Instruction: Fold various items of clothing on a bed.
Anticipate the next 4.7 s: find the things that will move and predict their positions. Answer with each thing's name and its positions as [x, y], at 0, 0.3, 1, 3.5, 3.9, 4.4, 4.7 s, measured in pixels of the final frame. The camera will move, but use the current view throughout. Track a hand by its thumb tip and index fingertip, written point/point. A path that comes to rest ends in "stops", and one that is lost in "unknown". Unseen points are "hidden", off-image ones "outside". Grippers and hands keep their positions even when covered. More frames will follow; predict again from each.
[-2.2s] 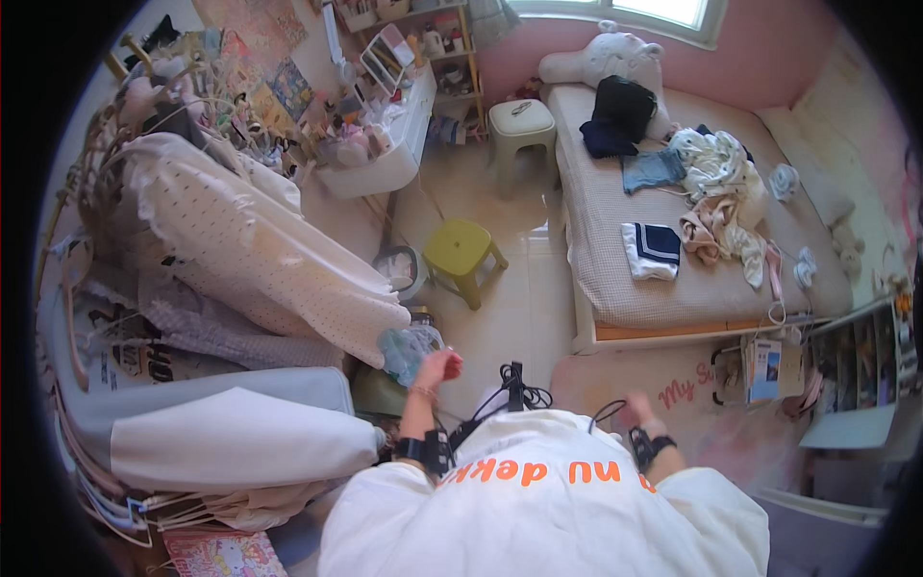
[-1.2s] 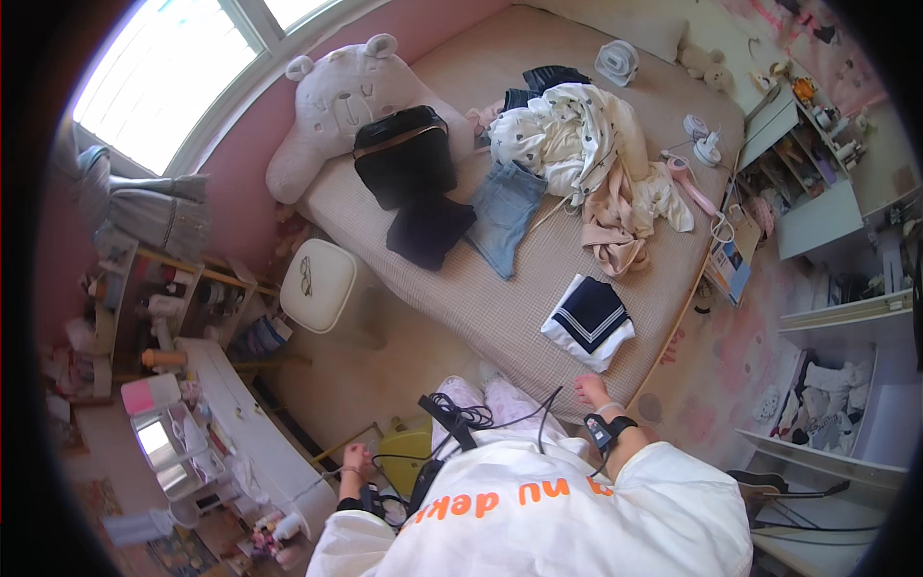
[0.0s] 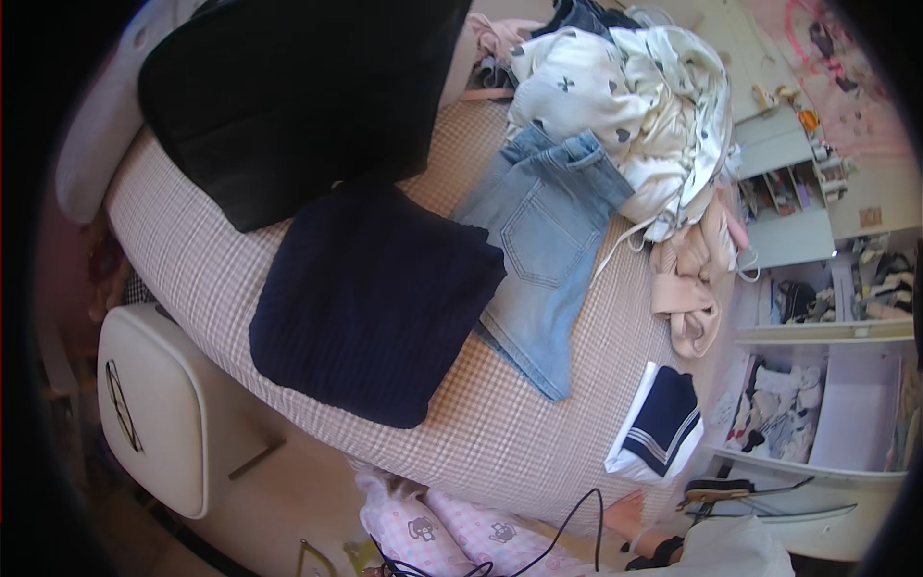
white heart-print pajama shorts: [678, 101] [678, 101] [678, 101] [678, 101] [678, 101] [678, 101] [695, 116]
left hand: [401, 560]/[389, 554] [387, 539]/[376, 535] [349, 516]/[340, 508] unknown

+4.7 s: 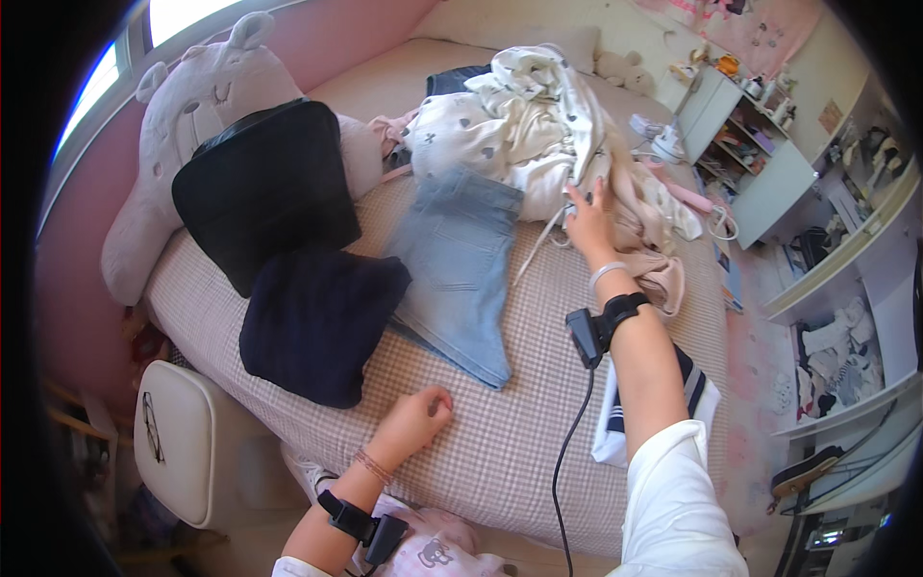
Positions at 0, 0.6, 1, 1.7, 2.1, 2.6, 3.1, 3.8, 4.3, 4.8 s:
white heart-print pajama shorts: [562, 108] [539, 203] [569, 486] outside hidden [626, 369] [515, 543] outside outside outside
left hand: [448, 410]/[449, 411] [445, 402]/[448, 404] [456, 428]/[449, 396] [545, 506]/[566, 487] outside unknown
right hand: [573, 215]/[571, 190] [545, 356]/[530, 354] outside [593, 525]/[607, 492] outside unknown

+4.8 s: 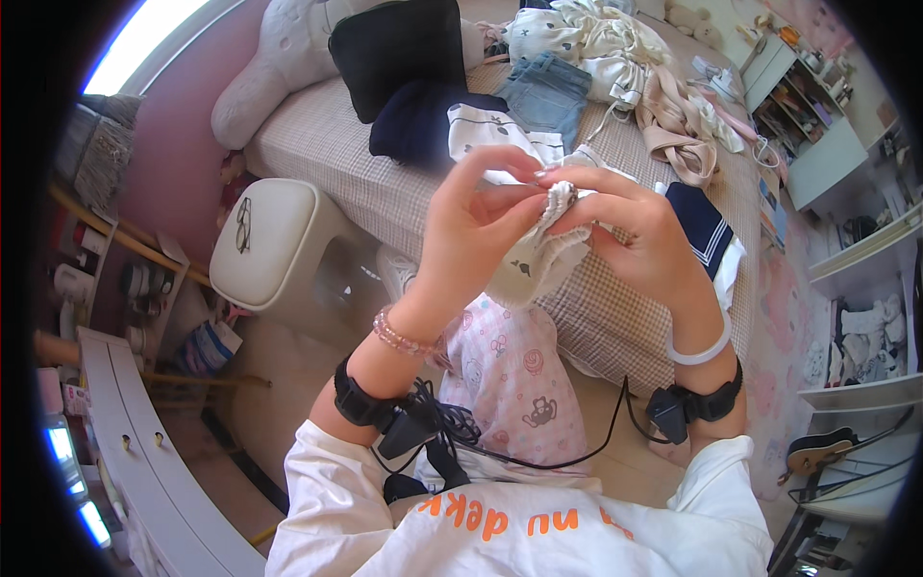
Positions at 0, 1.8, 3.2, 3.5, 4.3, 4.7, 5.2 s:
white heart-print pajama shorts: [531, 224] [522, 246] [476, 317] [485, 317] [502, 328] [481, 346] [456, 340]
left hand: [542, 208]/[533, 166] [381, 69]/[398, 28] [414, 278]/[452, 242] [424, 279]/[464, 251] [461, 290]/[433, 248] [471, 287]/[471, 251] [386, 342]/[394, 336]
right hand: [583, 227]/[567, 221] [755, 197]/[775, 173] [514, 206]/[503, 191] [512, 234]/[503, 218] [551, 191]/[532, 201] [488, 242]/[478, 236] [474, 263]/[462, 254]

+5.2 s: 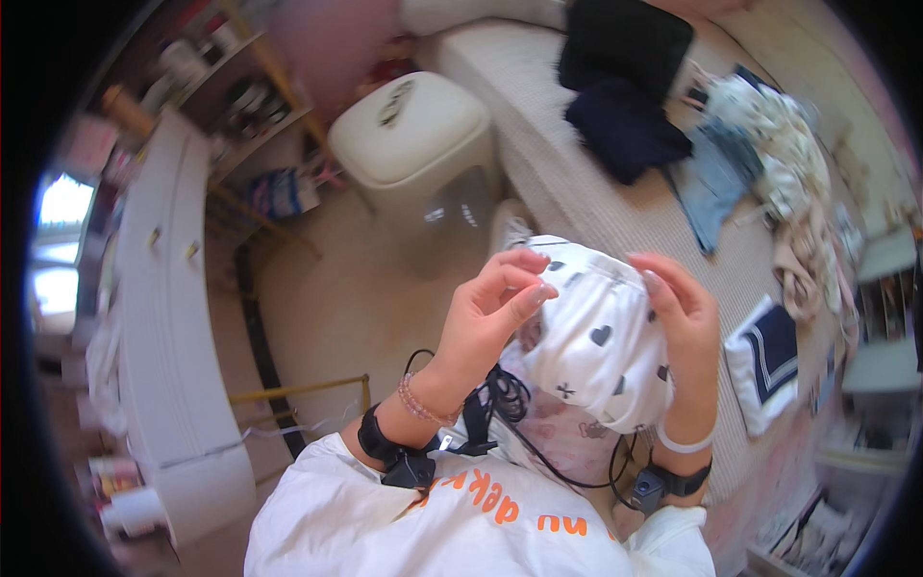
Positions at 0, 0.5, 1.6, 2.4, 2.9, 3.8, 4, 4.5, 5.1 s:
white heart-print pajama shorts: [591, 332] [599, 322] [606, 333] [768, 389] [855, 249] [694, 345] [696, 347] [697, 313] [685, 307]
left hand: [543, 297]/[550, 296] [354, 443]/[359, 442] [359, 416]/[355, 416] [767, 332]/[807, 321] [820, 192]/[839, 175] [606, 400]/[632, 410] [622, 395]/[658, 395] [668, 285]/[702, 240] [632, 305]/[677, 300]
right hand: [651, 280]/[640, 265] [645, 278]/[638, 254] [668, 300]/[661, 286] [849, 426]/[866, 394] [879, 293]/[889, 273] [653, 465]/[672, 451] [670, 456]/[697, 442] [706, 347]/[745, 333] [677, 370]/[682, 339]

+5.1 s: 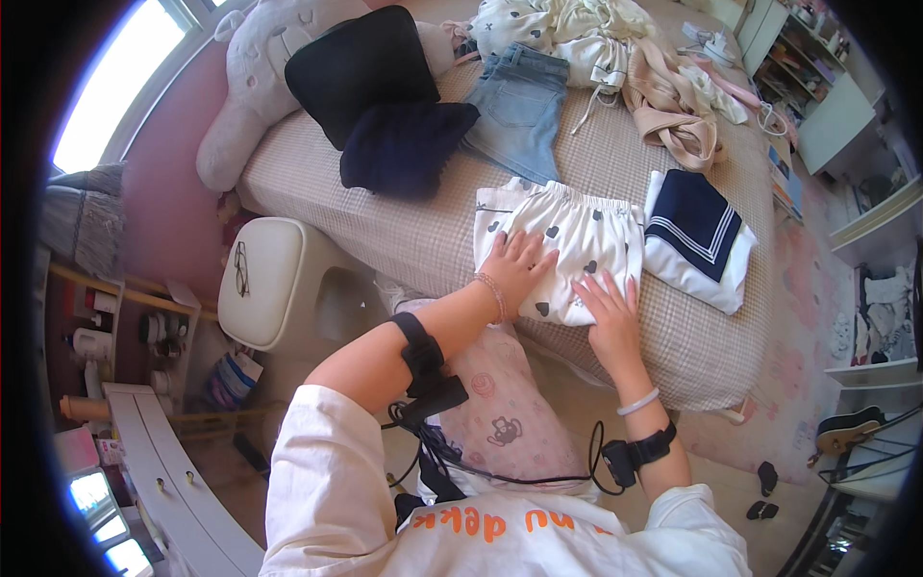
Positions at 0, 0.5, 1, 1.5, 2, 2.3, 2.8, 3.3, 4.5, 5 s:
white heart-print pajama shorts: [562, 252] [543, 248] [510, 241] [525, 205] [509, 100] [517, 99] stops
white heart-print pajama pants: [597, 62] [597, 62] [597, 62] [597, 62] [597, 62] [593, 59] [597, 89] [635, 215] [548, 314] [513, 286]
cream garment: [601, 20] [601, 20] [601, 20] [601, 20] [601, 20] [601, 20] [601, 20] [619, 18] [452, 203] [597, 142]
left hand: [514, 288]/[551, 251] [490, 195]/[499, 173] [471, 212]/[433, 184] [482, 213]/[477, 219] [503, 171]/[488, 161] [499, 187]/[499, 189] [508, 195]/[507, 193] [614, 247]/[627, 239] outside [512, 308]/[483, 256]
right hand: [599, 313]/[579, 284] [644, 245]/[645, 223] [579, 216]/[585, 218] [567, 174]/[571, 157] [543, 105]/[549, 89] [598, 73]/[613, 80] [605, 178]/[603, 178] [594, 517]/[587, 518] [552, 429]/[553, 420] [491, 338]/[490, 329]

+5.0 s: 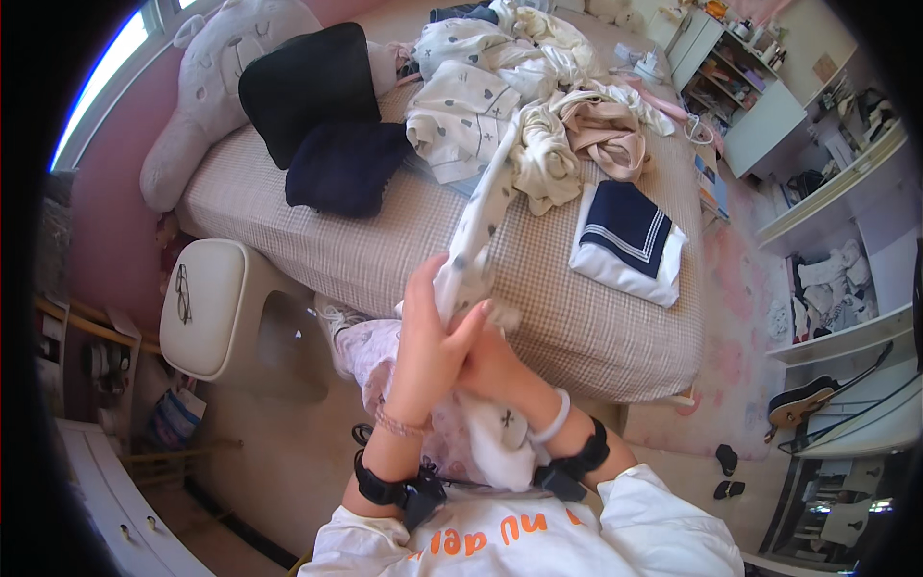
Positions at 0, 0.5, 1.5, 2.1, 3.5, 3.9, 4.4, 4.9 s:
white heart-print pajama pants: [476, 288] [404, 375] [386, 415] [395, 475] hidden [492, 97] [442, 217] [402, 332]
cream garment: [548, 156] [537, 186] [536, 189] [536, 189] [536, 189] [536, 189] hidden hidden
left hand: [474, 311]/[443, 263] [324, 384]/[338, 352] [450, 431]/[406, 369] [337, 400]/[360, 358] unknown
right hand: [449, 347]/[447, 339] [461, 487]/[435, 467] [470, 371]/[453, 292] [455, 352]/[378, 332] unknown

